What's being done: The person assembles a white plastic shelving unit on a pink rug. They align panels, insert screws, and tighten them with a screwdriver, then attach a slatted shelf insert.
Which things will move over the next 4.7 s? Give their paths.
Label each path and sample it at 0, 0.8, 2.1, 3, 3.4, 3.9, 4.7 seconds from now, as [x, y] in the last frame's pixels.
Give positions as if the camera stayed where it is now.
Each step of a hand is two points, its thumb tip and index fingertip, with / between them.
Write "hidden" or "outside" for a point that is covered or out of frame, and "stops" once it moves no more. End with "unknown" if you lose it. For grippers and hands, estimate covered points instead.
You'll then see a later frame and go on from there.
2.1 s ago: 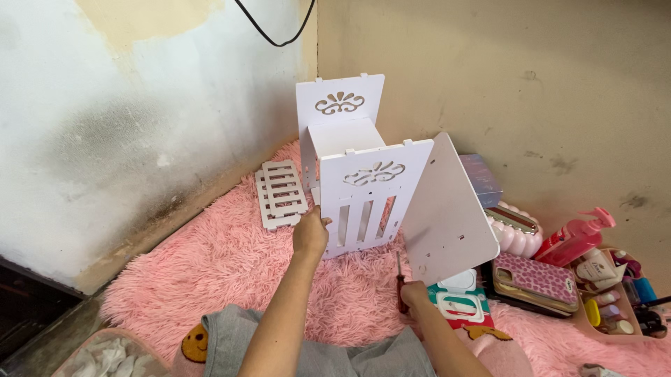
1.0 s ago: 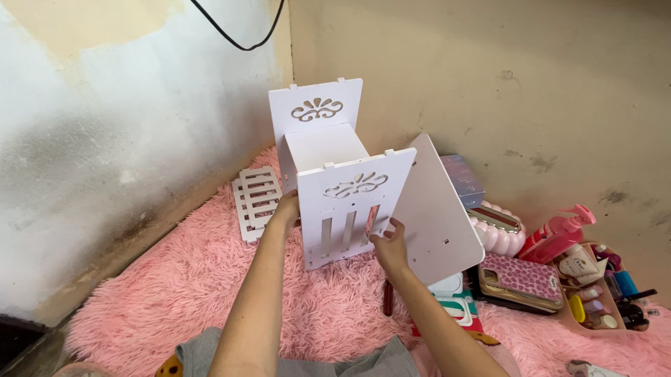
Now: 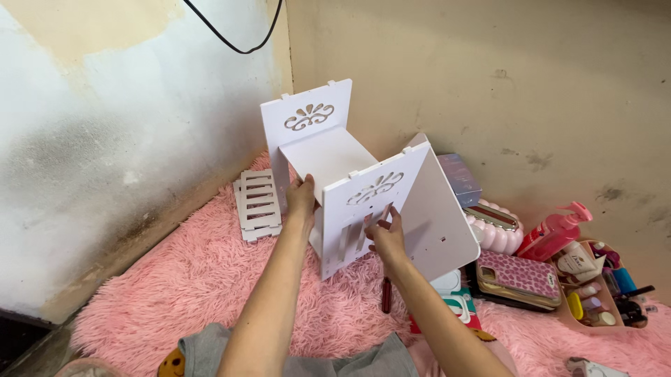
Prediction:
white plastic shelving unit: [339, 178] [330, 199] [338, 197] stops
left hand: [310, 172]/[317, 174] [339, 197]/[324, 196] [293, 247]/[291, 250] [240, 224]/[241, 234] [244, 209]/[246, 220] [253, 207]/[248, 215] [255, 214]/[247, 214]
right hand: [368, 228]/[394, 208] [386, 200]/[385, 197] [331, 277]/[333, 274] [254, 228]/[271, 228] [261, 218]/[282, 217] [264, 225]/[287, 222] [261, 226]/[279, 222]

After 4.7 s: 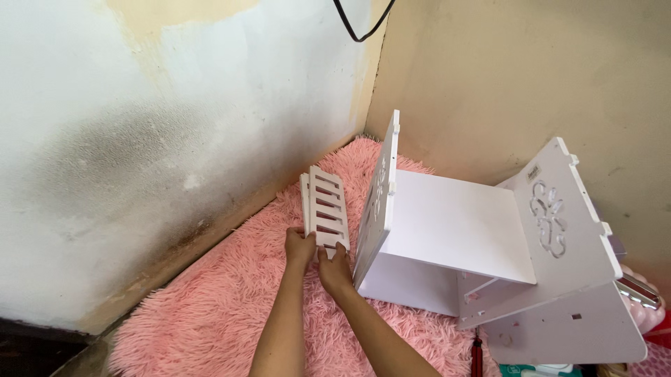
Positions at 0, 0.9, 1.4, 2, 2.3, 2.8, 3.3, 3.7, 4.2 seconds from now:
white slatted panel: [328, 209] [275, 314] [271, 345] [281, 361] [316, 365] [380, 360] outside outside outside
white slatted panel: [320, 217] [262, 319] [271, 355] [277, 372] outside [366, 373] outside outside outside
left hand: [315, 230]/[305, 227] [214, 308]/[223, 312] [210, 332]/[227, 327] [223, 330]/[231, 336] [266, 317]/[268, 328] [352, 336]/[338, 323] [375, 360]/[361, 340] [381, 362]/[363, 343] [354, 356]/[344, 323]
right hand: [322, 247]/[339, 243] [337, 297]/[352, 285] [367, 317]/[365, 313] [391, 340]/[383, 337] [393, 345]/[390, 339] [424, 352]/[439, 327] [411, 369]/[414, 337] [417, 365]/[421, 348] [443, 348]/[439, 331]

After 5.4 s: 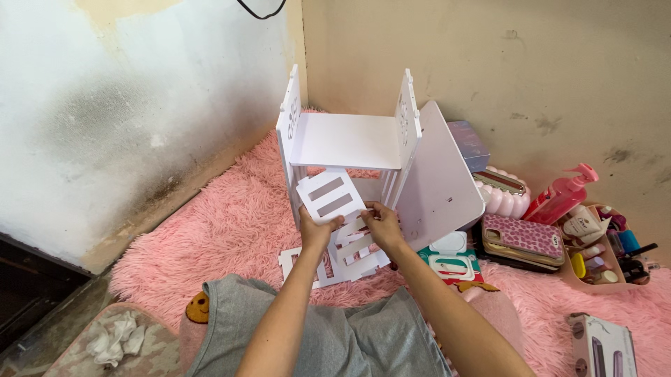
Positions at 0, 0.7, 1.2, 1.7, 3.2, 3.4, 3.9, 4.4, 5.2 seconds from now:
white slatted panel: [344, 222] [354, 225] [342, 224] [345, 234] [349, 230] [349, 233] [352, 234] [346, 226] [335, 216]
left hand: [343, 218]/[314, 203] [319, 202]/[322, 206] [326, 224]/[325, 209] [316, 230]/[329, 217] [371, 234]/[367, 208] [367, 236]/[369, 210] [346, 243]/[345, 217] [293, 235]/[279, 210] [284, 234]/[285, 220]
right hand: [362, 211]/[360, 207] [366, 220]/[368, 216] [348, 252]/[349, 238] [381, 214]/[378, 216] [372, 221]/[366, 217] [374, 219]/[368, 217] [373, 216]/[369, 217] [358, 213]/[356, 208] [345, 204]/[339, 201]

